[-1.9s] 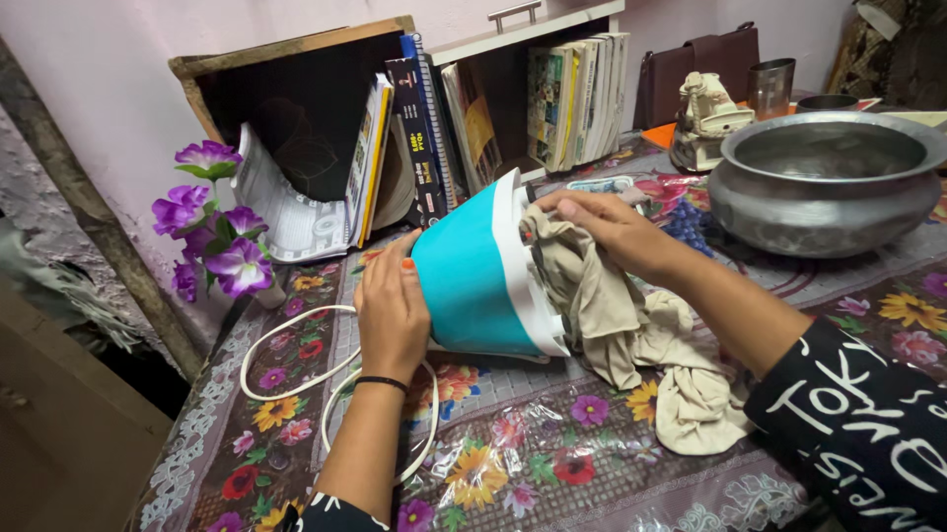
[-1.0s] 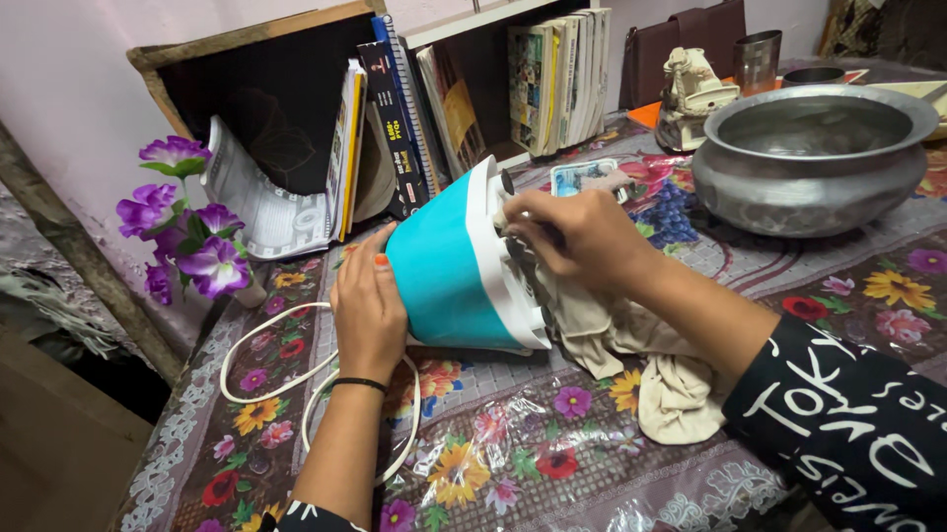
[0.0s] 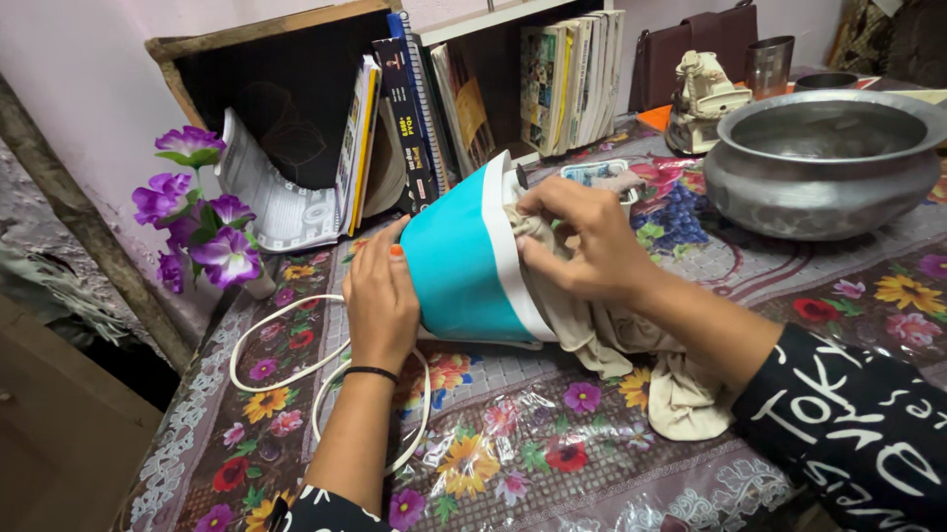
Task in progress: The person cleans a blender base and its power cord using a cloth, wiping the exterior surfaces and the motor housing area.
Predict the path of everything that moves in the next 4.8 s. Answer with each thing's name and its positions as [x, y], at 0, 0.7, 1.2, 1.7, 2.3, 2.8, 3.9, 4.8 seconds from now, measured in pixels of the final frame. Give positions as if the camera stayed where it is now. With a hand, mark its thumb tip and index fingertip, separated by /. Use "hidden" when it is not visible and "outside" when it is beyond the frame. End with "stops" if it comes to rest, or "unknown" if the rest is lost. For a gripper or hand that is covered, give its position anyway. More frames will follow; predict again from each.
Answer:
beige cloth: [614, 328] [602, 328] [589, 331] [593, 336] [579, 301] [586, 317] [604, 303] [642, 324]
right hand: [526, 243]/[530, 213] [518, 242]/[517, 224] [519, 223]/[515, 204] [515, 240]/[522, 203] [551, 184]/[562, 156] [537, 242]/[532, 232] [555, 224]/[539, 217] [566, 263]/[558, 252]

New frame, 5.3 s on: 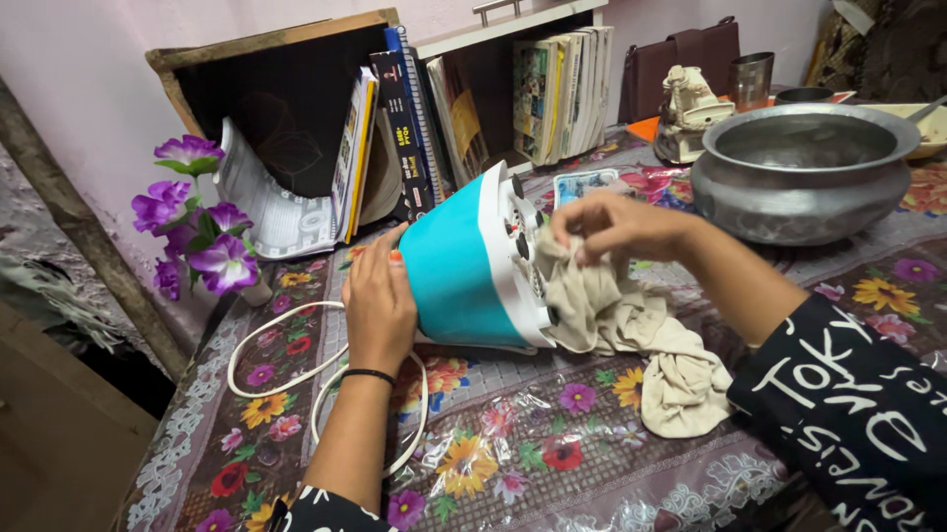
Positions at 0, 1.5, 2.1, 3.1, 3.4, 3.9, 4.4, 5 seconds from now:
left hand: [394, 255]/[404, 229] [394, 255]/[401, 231] [393, 253]/[400, 227] [380, 256]/[405, 234] stops
right hand: [584, 262]/[573, 252] [567, 272]/[547, 262] [551, 252]/[531, 228] [542, 294]/[531, 278] [553, 273]/[546, 254] [537, 284]/[540, 262] [531, 294]/[524, 279] [554, 271]/[551, 260]

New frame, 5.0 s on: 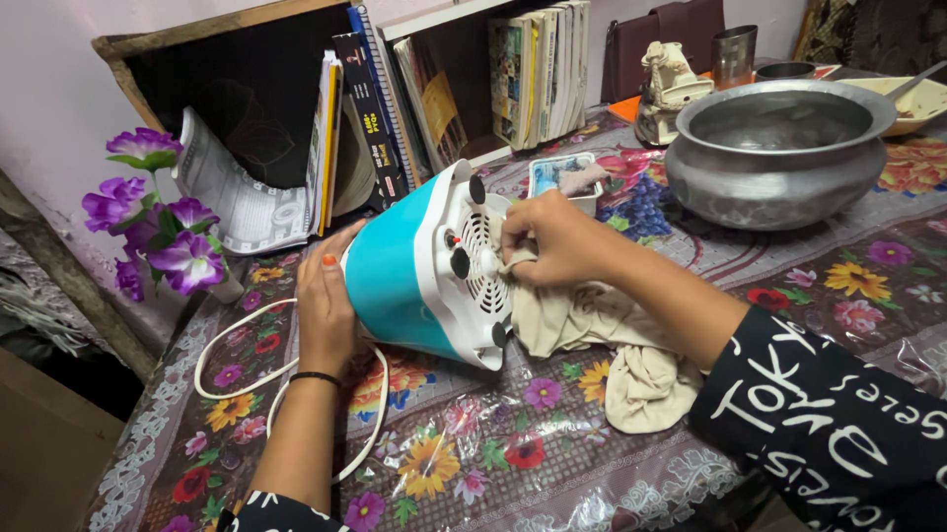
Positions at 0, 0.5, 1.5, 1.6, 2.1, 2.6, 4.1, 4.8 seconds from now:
turquoise and white blender base: [417, 269] [412, 273] [423, 254] [422, 254] [372, 256] [433, 223] [480, 200] [480, 200]
beige cloth: [604, 325] [606, 334] [594, 287] [598, 287] [603, 295] [595, 285] [577, 295] [552, 338]
white power cord: [266, 380] [266, 380] [266, 380] [266, 380] [266, 380] [266, 380] [403, 345] [374, 377]
left hand: [326, 255]/[360, 228] [323, 259]/[358, 231] [326, 249]/[351, 275] [327, 251]/[360, 268] [267, 232]/[263, 274] [365, 126]/[315, 163] [415, 304]/[429, 324] [421, 345]/[413, 361]
right hand: [516, 266]/[514, 255] [516, 327]/[504, 322] [564, 157]/[555, 144] [568, 157]/[561, 141] [574, 167]/[564, 148] [588, 136]/[581, 118] [530, 206]/[512, 209] [475, 328]/[465, 328]

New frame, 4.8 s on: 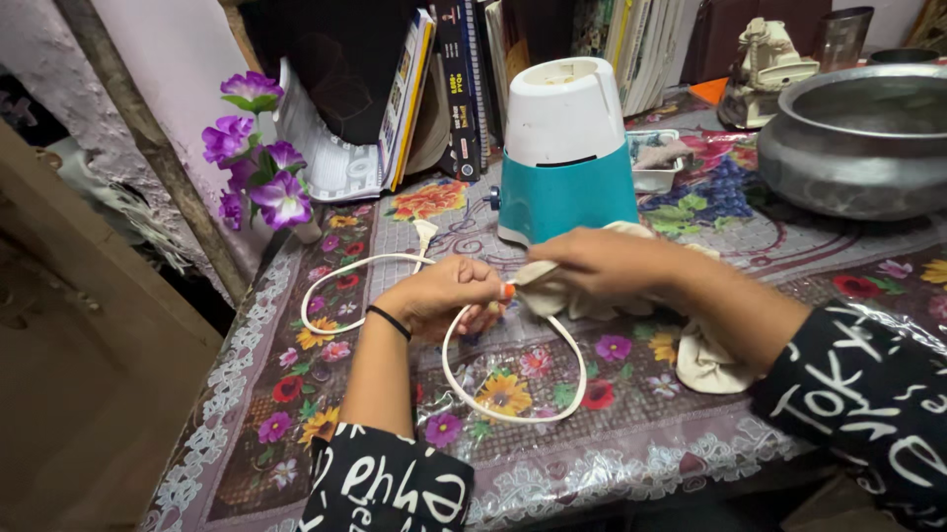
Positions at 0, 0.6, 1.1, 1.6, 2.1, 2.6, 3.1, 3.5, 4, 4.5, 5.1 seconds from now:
beige cloth: [629, 300] [660, 301] [668, 287] [669, 358] [805, 308] [657, 360] [655, 360] [611, 338] [657, 342] [626, 308] [608, 319]
white power cord: [466, 310] [497, 303] [510, 356] [570, 376] [653, 486] [520, 446] [539, 420] [544, 412] [535, 395] [568, 431] [545, 465]
left hand: [506, 291]/[496, 305] [489, 314]/[499, 314] [503, 252]/[518, 279] [547, 297]/[555, 294] [705, 458]/[698, 393] [476, 387]/[483, 363] [513, 383]/[520, 384] [524, 388]/[533, 396] [535, 383]/[544, 377] [547, 391]/[556, 401] [552, 386]/[547, 419]
right hand: [555, 283]/[542, 283] [592, 263]/[557, 261] [567, 318]/[522, 318] [655, 446]/[617, 454] [928, 240]/[848, 204] [663, 327]/[615, 321] [547, 391]/[522, 360] [572, 314]/[552, 290] [563, 333]/[553, 321] [624, 242]/[615, 230] [611, 260]/[597, 247]

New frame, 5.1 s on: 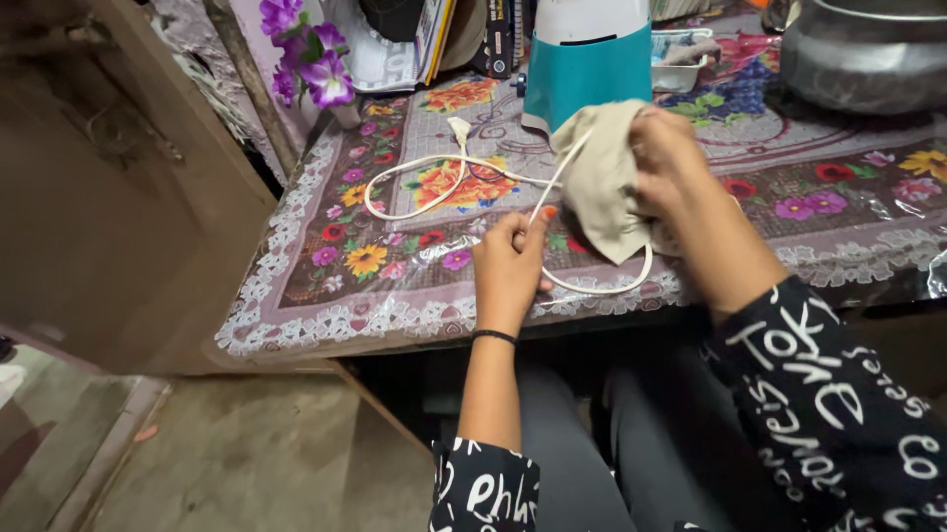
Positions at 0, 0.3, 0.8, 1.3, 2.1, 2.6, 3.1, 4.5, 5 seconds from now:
beige cloth: [607, 180] [597, 195] [600, 176] [644, 192] [596, 215] [570, 176] [580, 203] [740, 145] [613, 235]
white power cord: [530, 222] [524, 217] [533, 213] [516, 184] [456, 198] [515, 200] [495, 196] [546, 246] [545, 235]
left hand: [548, 212]/[542, 243] [539, 214]/[542, 230] [554, 220]/[550, 242] [543, 211]/[549, 230] [448, 209]/[468, 207] [518, 210]/[530, 226] [512, 215]/[522, 238] [513, 263]/[506, 253] [543, 251]/[538, 249]
right hand: [616, 125]/[606, 113] [588, 160]/[580, 144] [602, 117]/[601, 106] [538, 184]/[527, 176] [491, 206]/[515, 196] [552, 102]/[544, 90] [537, 195]/[549, 178] [852, 45]/[825, 15] [584, 192]/[565, 182]

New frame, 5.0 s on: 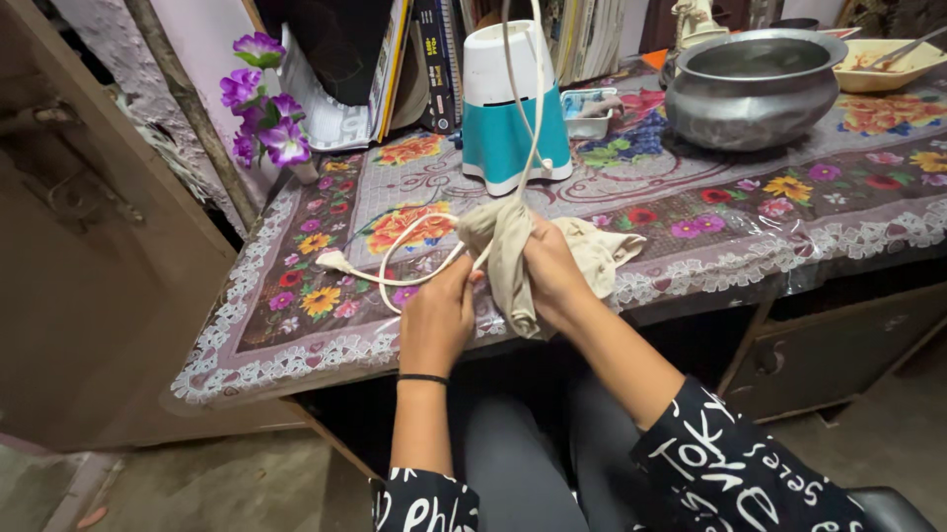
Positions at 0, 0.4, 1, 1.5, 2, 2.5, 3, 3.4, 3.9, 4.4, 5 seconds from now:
beige cloth: [533, 259] [595, 198] [556, 256] [625, 177] [563, 248] [625, 172] [579, 238] [628, 187] [568, 232] [607, 211] [552, 228]
white power cord: [476, 263] [491, 274] [483, 270] [486, 269] [479, 262] [488, 266] [483, 258] [482, 263] [479, 258] [483, 264] [434, 302]
left hand: [475, 277]/[472, 276] [481, 287]/[476, 288] [474, 279]/[472, 278] [475, 278]/[473, 274] [465, 274]/[466, 272] [468, 283]/[468, 280] [461, 271]/[464, 273] [463, 274]/[462, 279] [461, 271]/[463, 277] [462, 275]/[462, 281] [498, 263]/[499, 277]
right hand: [505, 224]/[489, 217] [630, 106]/[612, 108] [557, 226]/[523, 223] [715, 79]/[675, 71] [554, 208]/[528, 206] [687, 54]/[656, 60] [568, 209]/[547, 208] [696, 73]/[666, 79] [557, 197]/[537, 205] [665, 114]/[641, 114] [558, 186]/[541, 186]

